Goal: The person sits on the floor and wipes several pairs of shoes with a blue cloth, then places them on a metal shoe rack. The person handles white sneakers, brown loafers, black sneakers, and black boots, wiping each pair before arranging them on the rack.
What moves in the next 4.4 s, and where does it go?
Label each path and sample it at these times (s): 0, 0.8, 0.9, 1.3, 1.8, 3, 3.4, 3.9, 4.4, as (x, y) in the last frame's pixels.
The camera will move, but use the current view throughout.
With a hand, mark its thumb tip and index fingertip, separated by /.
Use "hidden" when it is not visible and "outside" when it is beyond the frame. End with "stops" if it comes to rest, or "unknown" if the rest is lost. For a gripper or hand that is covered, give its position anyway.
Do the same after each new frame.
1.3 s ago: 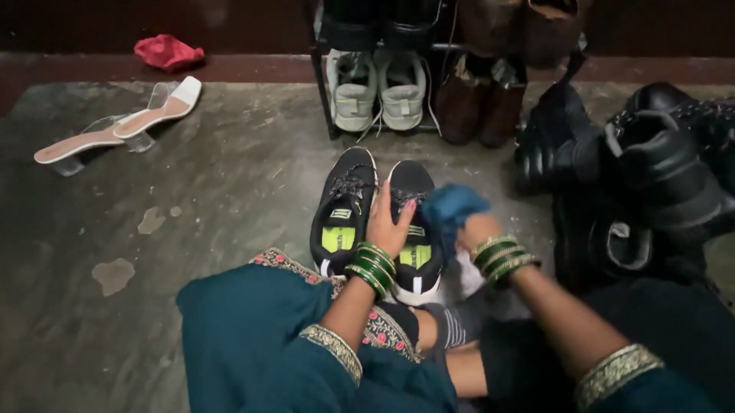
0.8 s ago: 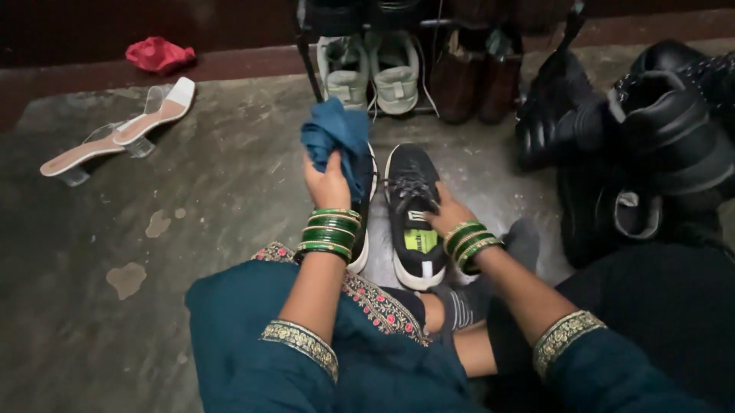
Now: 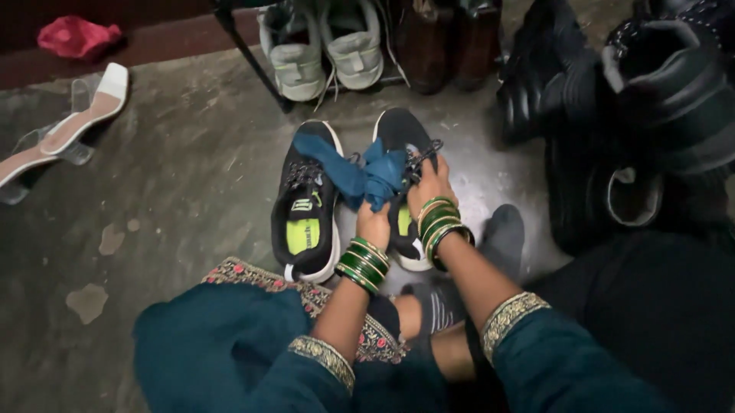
blue cloth: (365, 172) (330, 106) (326, 110) (298, 155) (309, 127) (223, 179) (300, 155) (325, 221) (341, 176)
black sneaker with white sole: (307, 204) (307, 204) (307, 204) (329, 207) (332, 203) (321, 214) (331, 197) (344, 156) (310, 194)
black sneaker with white sole: (408, 184) (425, 180) stops
left hand: (387, 204)/(386, 192) (333, 166)/(315, 123) (309, 169)/(298, 133) (304, 178)/(295, 172) (311, 186)/(284, 165) (220, 177)/(192, 177) (304, 171)/(289, 156) (310, 205)/(316, 207) (304, 180)/(314, 170)
right hand: (419, 188)/(423, 156) (310, 143)/(305, 123) (323, 135)/(323, 127) (306, 177)/(313, 147) (323, 137)/(325, 114) (312, 221)/(317, 166) (333, 191)/(331, 164) (351, 160)/(358, 140) (337, 163)/(343, 144)

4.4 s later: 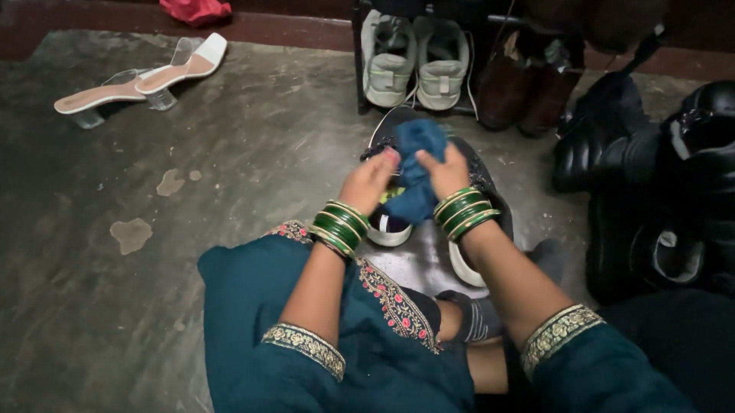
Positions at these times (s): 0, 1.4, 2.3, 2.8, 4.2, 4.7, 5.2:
blue cloth: (417, 166) (394, 235) (502, 171) (507, 187) (587, 249) (587, 249) hidden
black sneaker with white sole: (390, 172) (403, 155) (411, 179) (411, 179) (406, 210) (461, 176) outside
black sneaker with white sole: (480, 206) (480, 206) (473, 212) (467, 220) (467, 215) (508, 173) outside
left hand: (398, 155)/(396, 154) (392, 158)/(385, 175) (488, 218)/(480, 175) (476, 220)/(478, 178) (427, 258)/(414, 246) (491, 142)/(469, 126) unknown
right hand: (419, 153)/(426, 140) (411, 258)/(396, 254) (496, 176)/(513, 162) (506, 201)/(514, 191) (471, 277)/(482, 257) (558, 176)/(566, 162) outside

